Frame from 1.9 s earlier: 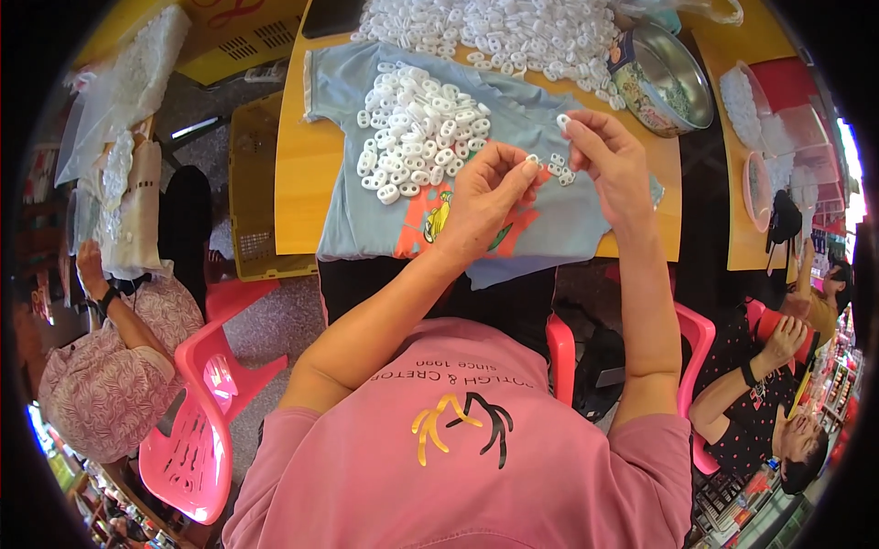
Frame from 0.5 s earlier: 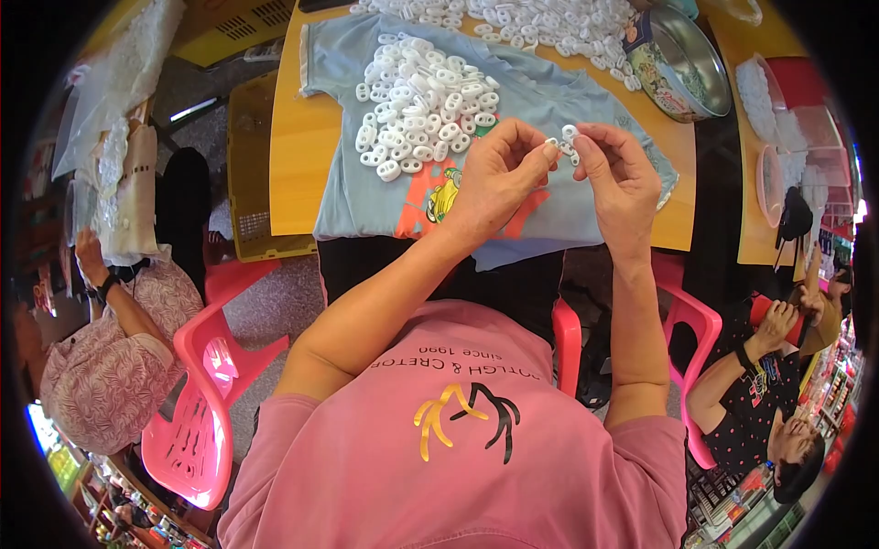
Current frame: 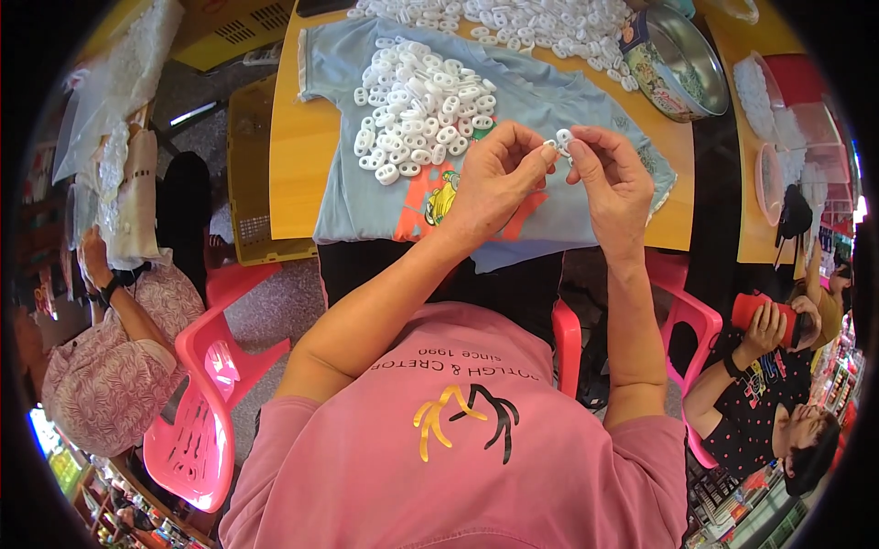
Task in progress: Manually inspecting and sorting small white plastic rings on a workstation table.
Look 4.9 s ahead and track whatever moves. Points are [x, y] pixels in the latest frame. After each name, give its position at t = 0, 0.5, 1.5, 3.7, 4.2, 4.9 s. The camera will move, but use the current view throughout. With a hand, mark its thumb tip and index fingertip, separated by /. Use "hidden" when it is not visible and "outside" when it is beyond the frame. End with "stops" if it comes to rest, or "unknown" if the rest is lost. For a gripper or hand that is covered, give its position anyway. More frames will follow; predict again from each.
white oval plastic shell: [563, 136] [554, 135] [544, 168] hidden hidden hidden
white oval plastic shell: hidden hidden hidden [597, 74] [568, 154] [566, 110]
left hand: [551, 148]/[545, 154] [542, 146]/[541, 151] [548, 178]/[574, 174] [556, 177]/[569, 170] [546, 152]/[557, 141] [568, 194]/[569, 189]
right hand: [576, 146]/[576, 131] [561, 148]/[561, 130] [564, 182]/[571, 123] [599, 80]/[600, 69] [583, 154]/[571, 146] [589, 116]/[587, 106]

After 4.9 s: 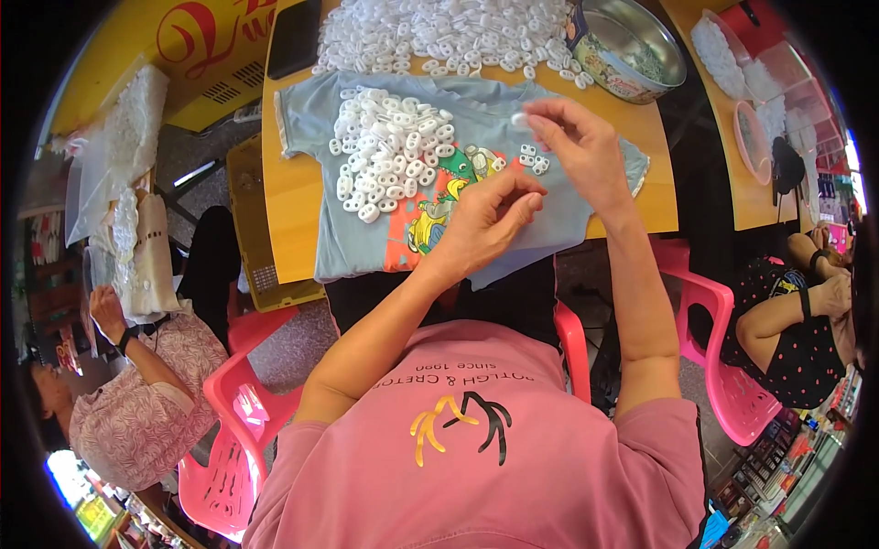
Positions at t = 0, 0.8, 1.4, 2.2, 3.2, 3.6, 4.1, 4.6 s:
white oval plastic shell: [521, 119] [477, 130] stops
left hand: [536, 199]/[539, 194] [536, 206]/[539, 198] [519, 182]/[524, 174] [519, 184]/[522, 181] [515, 174]/[520, 169] [517, 171]/[519, 171] stops
right hand: [542, 120]/[540, 111] [539, 149]/[539, 140] [535, 181]/[535, 169] [580, 144]/[584, 137] [545, 161]/[535, 156] [542, 163]/[532, 165] [534, 163]/[531, 165] [534, 157]/[530, 160]

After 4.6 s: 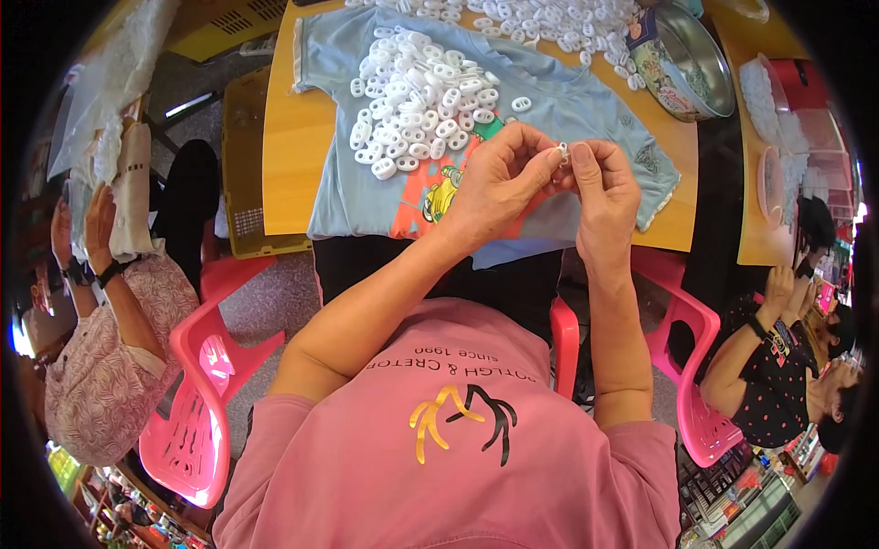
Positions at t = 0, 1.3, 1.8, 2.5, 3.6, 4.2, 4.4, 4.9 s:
white oval plastic shell: [521, 104] [521, 104] [521, 104] [520, 104] [572, 135] [574, 133] [567, 136] [562, 137]
left hand: [558, 153]/[554, 155] [557, 157]/[552, 160] [553, 157]/[552, 160] [554, 154]/[552, 158] [547, 142]/[547, 148] stops
right hand: [580, 147]/[573, 148] [582, 156]/[588, 153] [567, 158]/[572, 158] [538, 101]/[532, 86] [586, 140]/[579, 126] [586, 140]/[582, 124] [582, 143]/[577, 126] [567, 151]/[569, 129]

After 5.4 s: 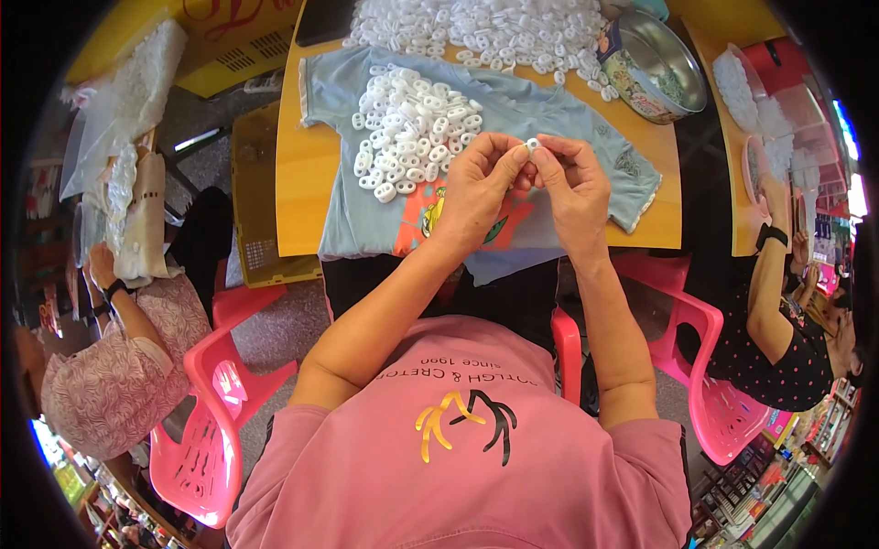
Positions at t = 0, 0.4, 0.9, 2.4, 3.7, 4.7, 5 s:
white oval plastic shell: [533, 144] [548, 160] [444, 181] hidden hidden hidden hidden
left hand: [522, 150]/[526, 154] [528, 154]/[549, 148] [439, 183]/[477, 182] [540, 200]/[541, 195] [542, 204]/[542, 200] [545, 186]/[540, 187] [544, 186]/[541, 187]
right hand: [539, 156]/[540, 140] [561, 168]/[560, 126] [458, 190]/[473, 126] [558, 196]/[559, 183] [594, 145]/[599, 136] [563, 179]/[554, 177] [558, 181]/[552, 179]

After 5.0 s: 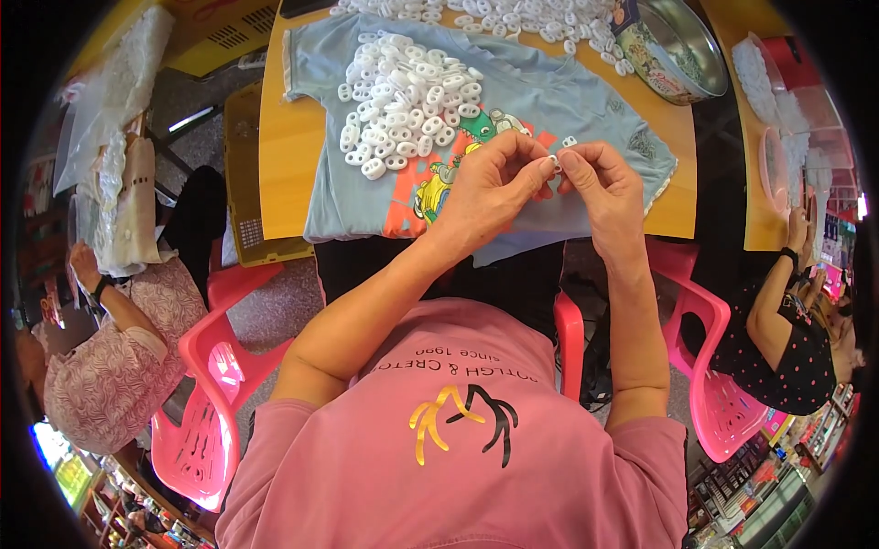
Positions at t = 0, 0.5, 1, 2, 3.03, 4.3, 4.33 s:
white oval plastic shell: [570, 45] [570, 45] [570, 45] [570, 45] [571, 124] [549, 145] [550, 144]
left hand: [551, 164]/[548, 164] [547, 156]/[544, 158] [546, 158]/[542, 161] [539, 159]/[539, 161] [538, 152]/[538, 155] stops
right hand: [566, 159]/[560, 156] [558, 152]/[555, 152] [570, 160]/[573, 150] [566, 150]/[566, 148] [585, 128]/[569, 114] [558, 159]/[554, 138] [557, 159]/[554, 138]

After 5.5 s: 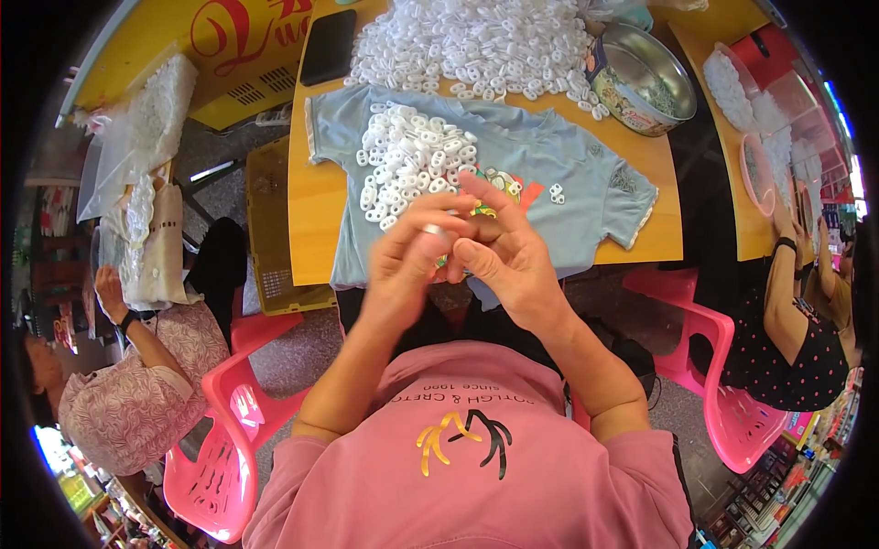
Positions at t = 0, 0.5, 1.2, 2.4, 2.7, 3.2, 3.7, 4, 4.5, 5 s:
small white plastic insert: [515, 188] [515, 188] [525, 190] [554, 197] [543, 197] [538, 193] [541, 194] [541, 194] [541, 193] [538, 184]
left hand: [433, 232]/[458, 226] [247, 209]/[226, 198] [509, 212]/[515, 189] [545, 203]/[543, 195] [536, 199]/[534, 195] [531, 195]/[530, 193] [533, 197]/[531, 193] [533, 197]/[532, 192] [534, 194]/[533, 192] [533, 185]/[531, 189]
right hand: [466, 244]/[471, 177] [587, 180]/[586, 171] [534, 195]/[536, 186] [558, 207]/[556, 202] [591, 189]/[591, 179] [614, 180]/[612, 169] [611, 159]/[616, 153] [618, 155]/[622, 152] [611, 163]/[610, 159] [560, 189]/[558, 183]

